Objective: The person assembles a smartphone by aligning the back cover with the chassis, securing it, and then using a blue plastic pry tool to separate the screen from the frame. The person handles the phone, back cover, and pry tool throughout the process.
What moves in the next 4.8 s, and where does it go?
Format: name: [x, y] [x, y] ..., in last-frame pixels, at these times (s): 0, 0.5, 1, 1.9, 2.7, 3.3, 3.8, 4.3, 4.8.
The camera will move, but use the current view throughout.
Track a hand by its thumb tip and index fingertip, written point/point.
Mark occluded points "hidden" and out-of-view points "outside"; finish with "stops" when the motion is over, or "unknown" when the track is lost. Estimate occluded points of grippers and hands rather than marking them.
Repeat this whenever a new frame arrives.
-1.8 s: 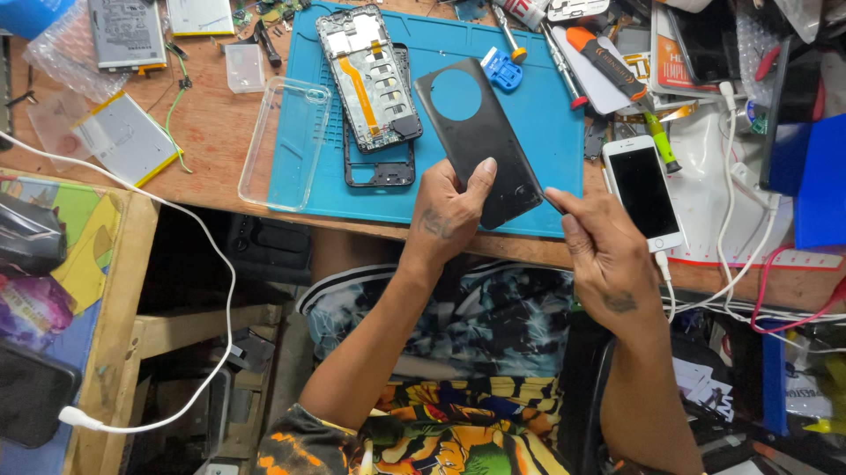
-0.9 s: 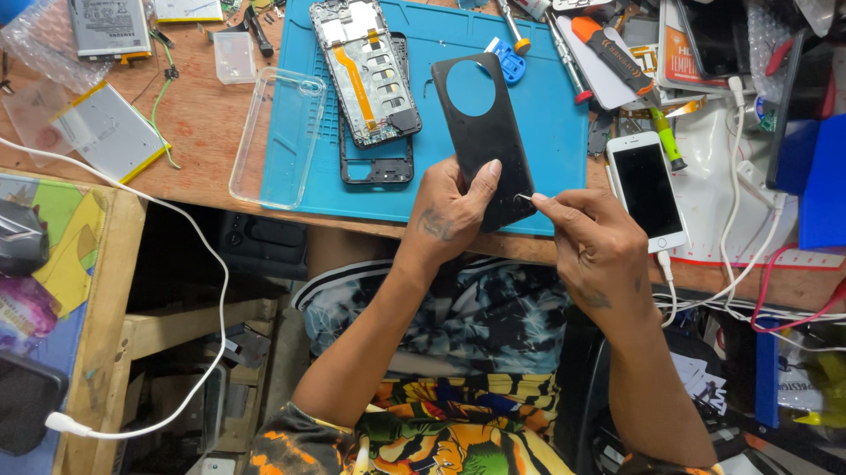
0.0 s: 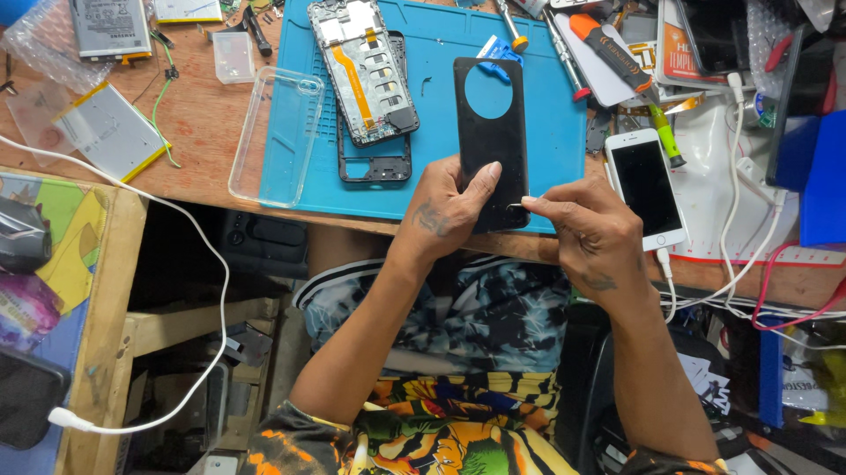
black phone back cover with round cutout: [492, 142] [499, 147] [500, 146] [478, 141] [477, 134] [509, 127] [491, 132] [490, 127] [563, 97]
thin metal blade tool: [517, 205] [512, 210] [532, 200] hidden [585, 218] [621, 231] [658, 243] [597, 165] [628, 163]
left hand: [499, 164]/[509, 174] [502, 167]/[505, 184] [502, 166]/[512, 172] [496, 165]/[506, 174] [496, 164]/[507, 169] [502, 165]/[503, 183] [500, 167]/[508, 173] [508, 173]/[508, 155] [501, 162]/[503, 155]
right hand: [547, 211]/[527, 196] [558, 223]/[522, 204] [557, 205]/[546, 190] [603, 235]/[604, 219] [649, 185]/[614, 187] [692, 270]/[650, 251] [755, 230]/[694, 220] [549, 161]/[552, 152] [575, 150]/[569, 150]

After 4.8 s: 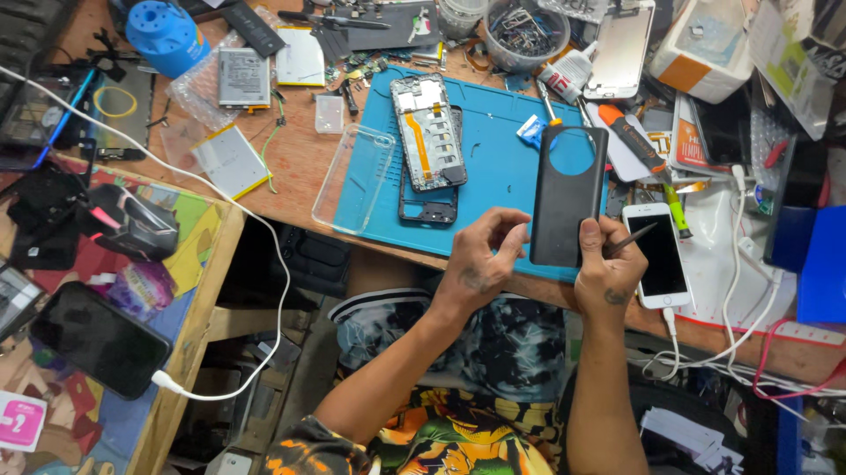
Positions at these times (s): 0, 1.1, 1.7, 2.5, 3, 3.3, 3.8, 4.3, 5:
black phone back cover with round cutout: [568, 195] [546, 209] stops
thin metal blade tool: [632, 237] [571, 216] [460, 208] [477, 200] hidden hidden hidden hidden hidden
phone screen chassis with orange ribbon cable: [428, 132] [402, 124] [355, 152] [388, 179] [492, 202] [497, 203] [490, 200] [467, 193] [482, 182]
black plastic phone midframe: [428, 195] [428, 195] [428, 195] [428, 195] [428, 195] [428, 195] [421, 158] [394, 179] [421, 204]
left hand: [526, 226]/[528, 221] [434, 159]/[362, 111] [391, 190]/[328, 147] [422, 221]/[360, 172] [437, 195]/[400, 147] [431, 169]/[398, 139] [414, 149]/[410, 149] [410, 172]/[407, 175] [430, 191]/[428, 192]
right hand: [587, 222]/[584, 221] [547, 227]/[569, 202] [475, 245]/[474, 213] [483, 220]/[497, 193] [505, 217]/[493, 202] [508, 217]/[498, 198] [505, 213]/[493, 196] [467, 211]/[471, 172] [459, 213]/[467, 183]

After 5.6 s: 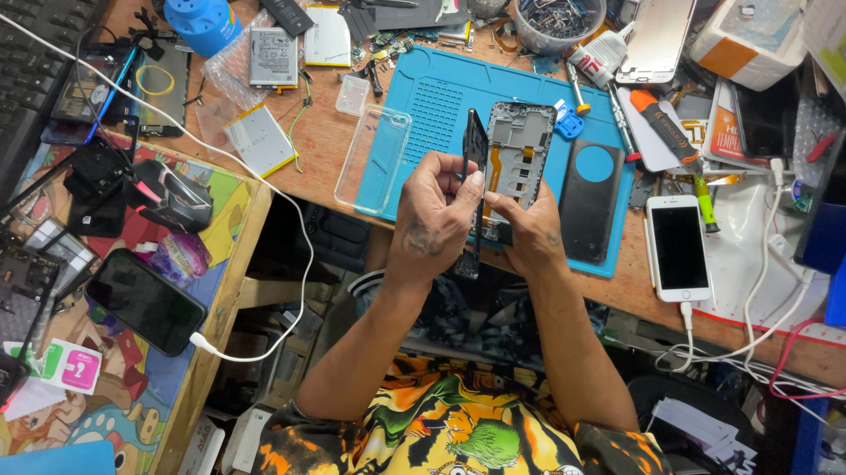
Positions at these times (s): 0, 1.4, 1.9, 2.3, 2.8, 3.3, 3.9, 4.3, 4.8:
phone screen chassis with orange ribbon cable: [516, 165] [489, 166] [486, 163] [486, 163] [486, 163] [486, 163] [486, 163] [474, 164] [468, 161]
black plastic phone midframe: [472, 193] [439, 183] [447, 198] [453, 218] [467, 223] [467, 226] [428, 213] [421, 209] [416, 197]
left hand: [481, 172]/[475, 169] [457, 180]/[454, 181] [455, 192]/[461, 193] [458, 178]/[428, 154] [462, 180]/[470, 143] [456, 177]/[462, 146] [411, 179]/[407, 141] [409, 181]/[402, 147] [401, 173]/[397, 137]
right hand: [489, 196]/[498, 169] [496, 184]/[525, 146] [464, 211]/[457, 189] [469, 216]/[456, 193] [473, 216]/[462, 204] [480, 212]/[463, 208] [506, 189]/[526, 171] [465, 217]/[516, 162] [454, 213]/[511, 163]

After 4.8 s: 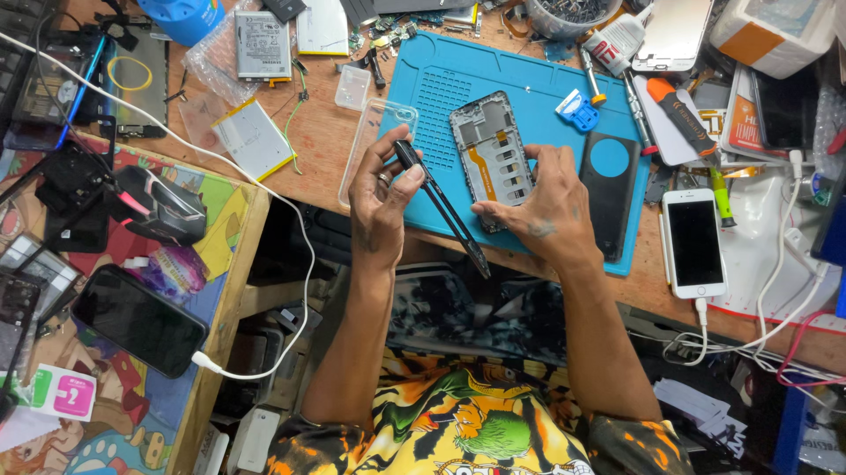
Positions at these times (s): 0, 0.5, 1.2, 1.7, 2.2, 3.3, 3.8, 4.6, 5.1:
phone screen chassis with orange ribbon cable: [493, 161] [496, 150] [550, 139] [560, 138] [573, 137] [589, 146] [528, 168] [510, 184] [490, 182]
black plastic phone midframe: [444, 208] [442, 200] [461, 170] [462, 165] [465, 165] [474, 170] [488, 188] [489, 186] hidden
left hand: [416, 172]/[407, 130] [414, 167]/[404, 124] [430, 121]/[449, 85] [430, 109]/[452, 78] [434, 112]/[453, 78] [453, 115]/[463, 82] [483, 143]/[474, 99] [495, 155]/[480, 104] [476, 127]/[463, 111]
right hand: [468, 211]/[528, 154] [522, 161]/[525, 155] [577, 158]/[536, 143] [600, 159]/[534, 141] [608, 159]/[542, 138] [604, 184]/[543, 147] [520, 211]/[515, 171] [485, 245]/[500, 176] [461, 254]/[482, 183]

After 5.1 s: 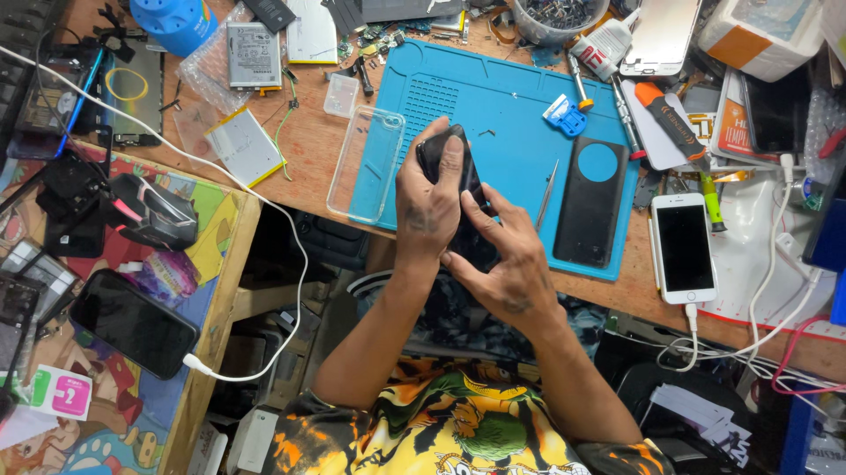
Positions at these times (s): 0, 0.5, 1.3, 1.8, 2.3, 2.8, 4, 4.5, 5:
phone screen chassis with orange ribbon cable: [459, 195] [443, 194] [440, 197] [439, 192] [464, 185] [459, 198] [442, 212] [465, 212] [473, 212]
black plastic phone midframe: hidden hidden hidden hidden [464, 180] [459, 192] [442, 208] [465, 207] [473, 207]
left hand: [454, 141]/[444, 124] [405, 129]/[423, 109] [387, 117]/[421, 109] [411, 122]/[420, 102] [416, 154]/[416, 144] [420, 179]/[418, 173] [424, 201]/[429, 193] stops
right hand: [443, 263]/[462, 194] [497, 229]/[468, 218] [482, 236]/[468, 207] [498, 225]/[476, 212] [526, 203]/[524, 187] [521, 199]/[513, 186] [453, 211]/[444, 195] [513, 213]/[510, 194] [534, 213]/[532, 202]

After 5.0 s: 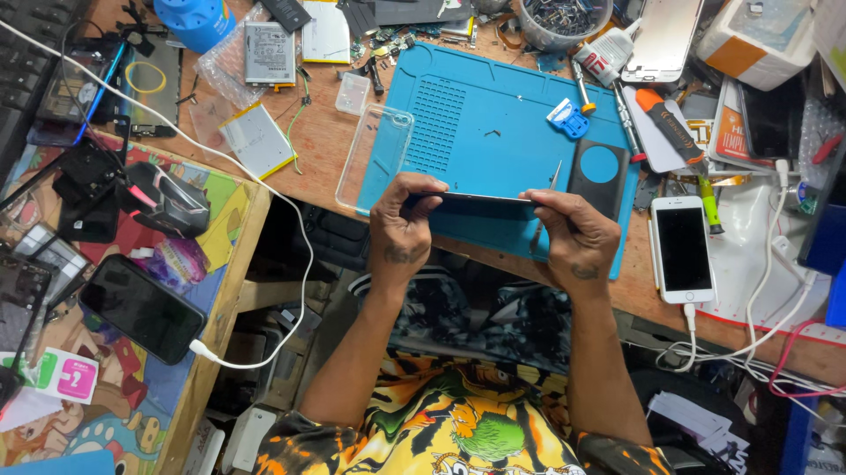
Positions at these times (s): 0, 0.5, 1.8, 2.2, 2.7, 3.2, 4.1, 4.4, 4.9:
phone screen chassis with orange ribbon cable: [478, 206] [521, 192] [488, 198] [471, 212] [477, 220] [482, 219] [504, 215] [507, 214] [547, 199]
black plastic phone midframe: [478, 201] [521, 189] [488, 195] [471, 209] [477, 216] [482, 213] [504, 210] [507, 208] [547, 196]
left hand: [427, 201]/[439, 188] [481, 199]/[480, 183] [477, 197]/[466, 183] [470, 205]/[458, 199] [460, 215]/[450, 208] [455, 214]/[448, 203] [500, 206]/[498, 206] [508, 203]/[506, 202] [521, 200]/[522, 192]
right hand: [537, 207]/[535, 197] [587, 202]/[595, 186] [521, 207]/[519, 187] [485, 213]/[480, 195] [501, 215]/[498, 202] [524, 220]/[522, 202] [531, 216]/[536, 205] [535, 215]/[540, 204] [575, 216]/[582, 209]

